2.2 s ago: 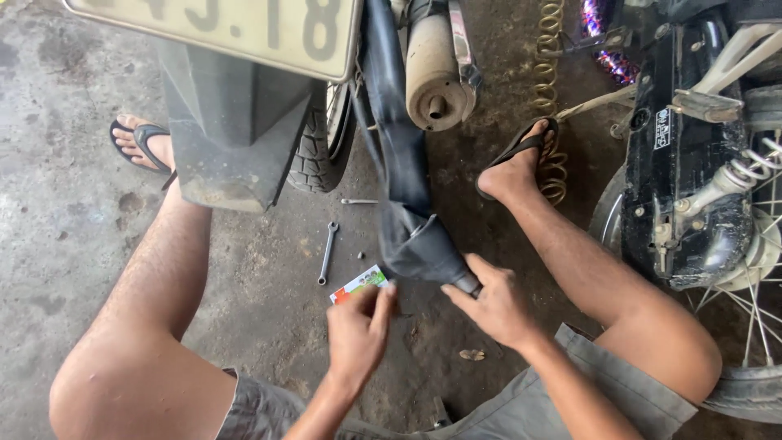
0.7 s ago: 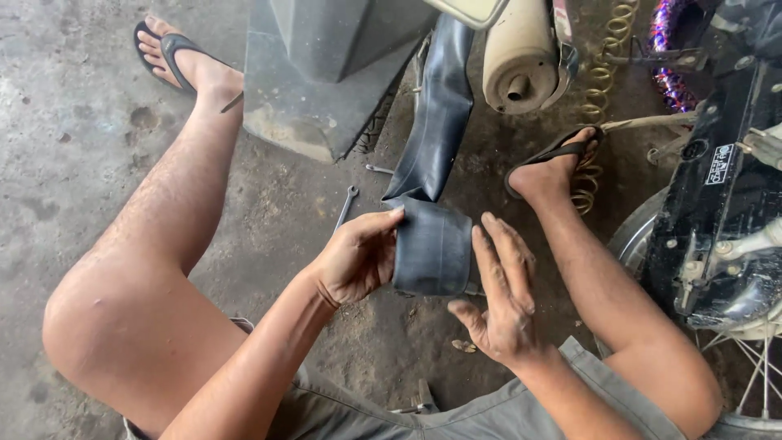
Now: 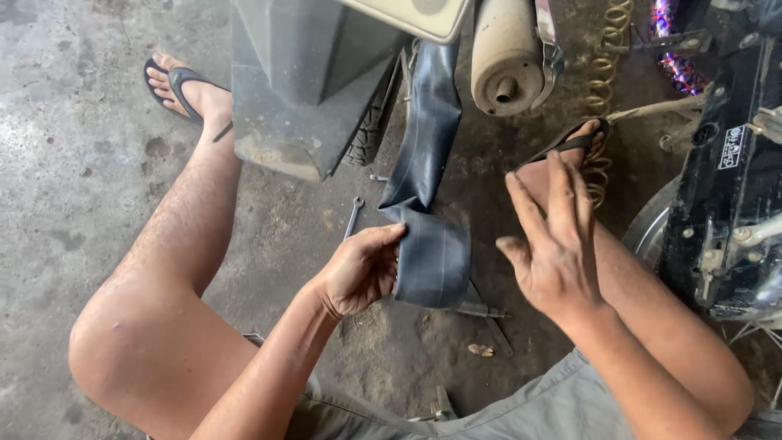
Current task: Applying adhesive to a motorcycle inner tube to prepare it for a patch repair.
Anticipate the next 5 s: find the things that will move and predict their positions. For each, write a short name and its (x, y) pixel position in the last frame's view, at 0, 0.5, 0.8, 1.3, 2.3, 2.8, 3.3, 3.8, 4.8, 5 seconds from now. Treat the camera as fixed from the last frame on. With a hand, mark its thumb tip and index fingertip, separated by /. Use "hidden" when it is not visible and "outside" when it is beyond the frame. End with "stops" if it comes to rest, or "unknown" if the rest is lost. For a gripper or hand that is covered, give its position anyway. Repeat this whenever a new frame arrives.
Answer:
white, green and orange patch box: hidden hidden hidden hidden (391, 290) (428, 274) (462, 260) (481, 243) (489, 251) (480, 260)
left hand: (404, 228)/(412, 240) (390, 231)/(412, 233) (394, 234)/(419, 235) (393, 230)/(418, 230) (383, 219)/(402, 231) (370, 212)/(393, 223) (370, 214)/(395, 225) (369, 215)/(391, 227) (376, 214)/(397, 228) (376, 217)/(399, 229)
right hand: (505, 245)/(508, 178) (497, 245)/(495, 216) (457, 274)/(467, 278) (473, 266)/(464, 285) (438, 234)/(450, 226) (438, 232)/(462, 217) (476, 248)/(487, 253) (507, 244)/(515, 232) (459, 264)/(461, 255) (454, 263)/(462, 252)

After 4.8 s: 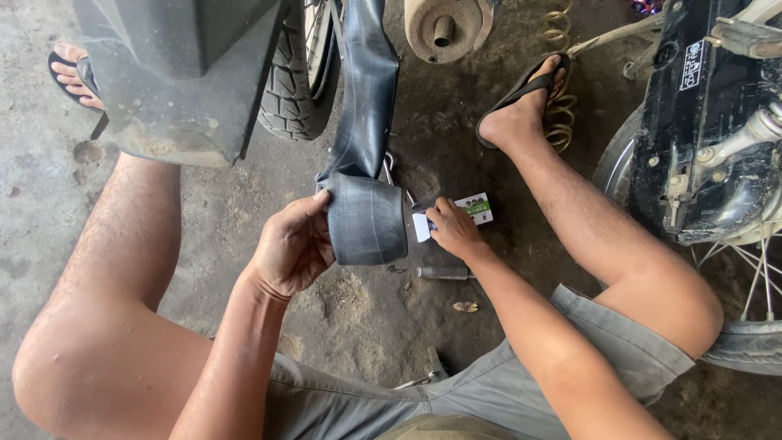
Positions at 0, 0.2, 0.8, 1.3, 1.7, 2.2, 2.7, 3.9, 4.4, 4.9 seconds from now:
white, green and orange patch box: (462, 213) (454, 224) (440, 224) stops
small white glue tube: hidden hidden hidden (442, 196) (430, 206) (418, 216) hidden (448, 180) (436, 201) (414, 209)
left hand: (321, 195)/(345, 206) (322, 197)/(348, 207) (325, 199)/(348, 210) (325, 201)/(349, 210) (325, 198)/(350, 211) (325, 198)/(349, 213) (325, 202)/(349, 210) (309, 193)/(366, 197) (289, 178)/(377, 198) (284, 176)/(378, 197)
right hand: (433, 230)/(434, 221) (426, 230)/(433, 219) (433, 185)/(444, 186) (466, 160)/(454, 182) (445, 191)/(446, 193) (415, 217)/(418, 213) (414, 223)/(414, 224) (450, 193)/(459, 148) (428, 207)/(435, 182) (405, 215)/(412, 187)

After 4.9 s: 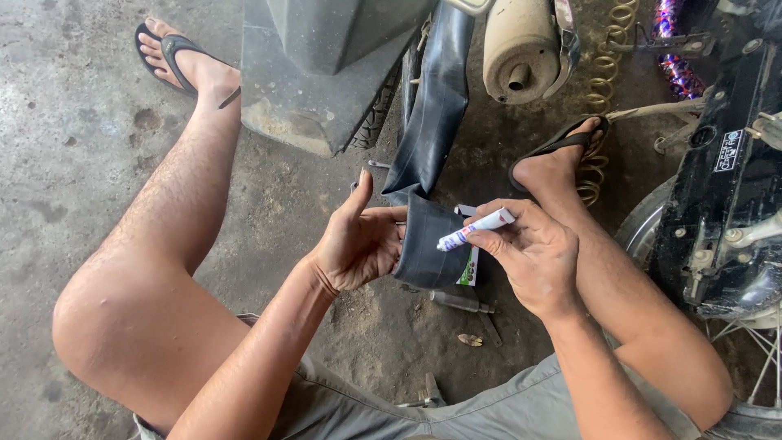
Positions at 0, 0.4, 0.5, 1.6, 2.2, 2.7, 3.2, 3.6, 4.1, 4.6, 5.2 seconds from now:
right hand: (468, 233)/(478, 208) (458, 235)/(471, 213) (458, 230)/(471, 210) (466, 239)/(477, 223) (482, 210)/(478, 209) (449, 222)/(450, 217) (442, 300)/(432, 246) (437, 300)/(422, 242) (439, 302)/(421, 252) (445, 295)/(428, 254) (446, 297)/(424, 252)

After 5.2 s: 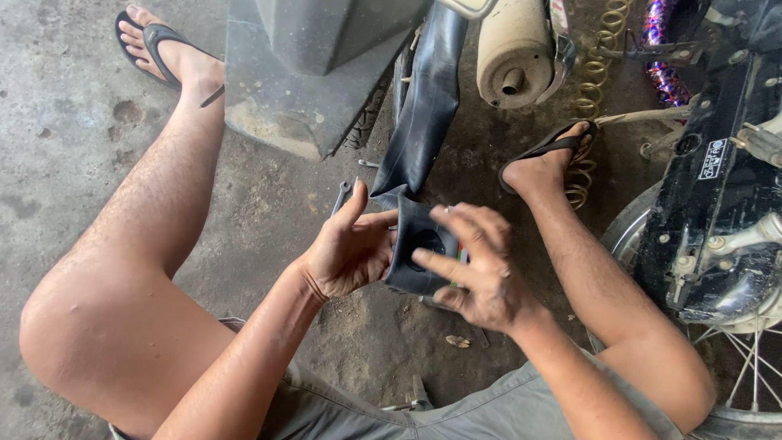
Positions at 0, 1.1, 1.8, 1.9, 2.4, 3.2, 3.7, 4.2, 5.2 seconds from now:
right hand: (436, 307)/(415, 259) (447, 288)/(436, 240) (437, 319)/(417, 273) (448, 292)/(433, 245) (428, 313)/(410, 257) (432, 320)/(410, 267) (435, 329)/(416, 281) (465, 291)/(452, 232) (448, 284)/(428, 231)

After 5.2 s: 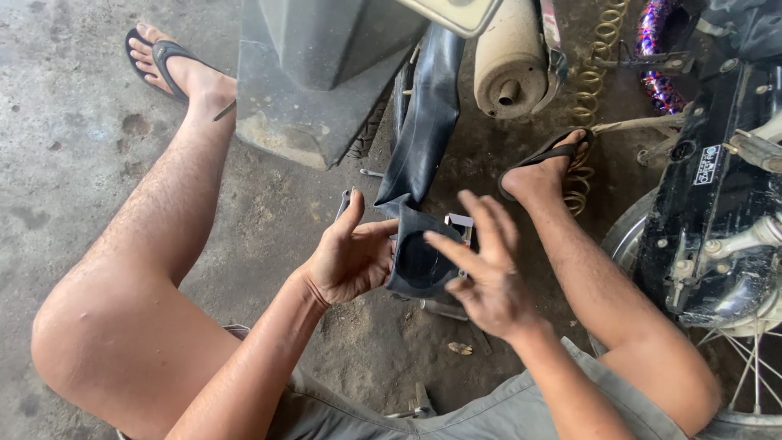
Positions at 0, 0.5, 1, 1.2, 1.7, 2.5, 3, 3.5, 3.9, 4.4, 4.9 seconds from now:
right hand: (448, 287)/(428, 236) (461, 309)/(429, 273) (452, 319)/(423, 279) (442, 324)/(417, 283) (451, 307)/(427, 266) (452, 286)/(425, 242) (457, 281)/(427, 240) (451, 311)/(417, 276) (476, 288)/(448, 253) (448, 311)/(417, 277) (444, 297)/(418, 255)

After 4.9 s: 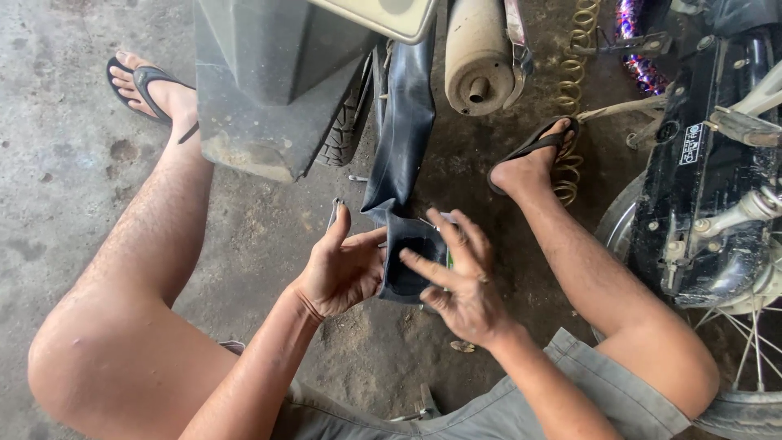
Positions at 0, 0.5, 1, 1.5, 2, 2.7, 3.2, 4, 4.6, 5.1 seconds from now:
left hand: (341, 203)/(423, 225) (334, 204)/(415, 226) (335, 203)/(418, 230) (331, 200)/(419, 228) (327, 199)/(417, 227) (326, 203)/(413, 229) (322, 202)/(414, 229) (328, 199)/(423, 227) (336, 200)/(431, 230) (345, 203)/(430, 231)
right hand: (426, 298)/(400, 258) (436, 306)/(402, 283) (453, 284)/(421, 253) (445, 287)/(415, 251) (423, 309)/(390, 276) (445, 291)/(416, 254) (465, 306)/(429, 273) (444, 306)/(416, 263) (422, 312)/(404, 264) (440, 319)/(410, 288)

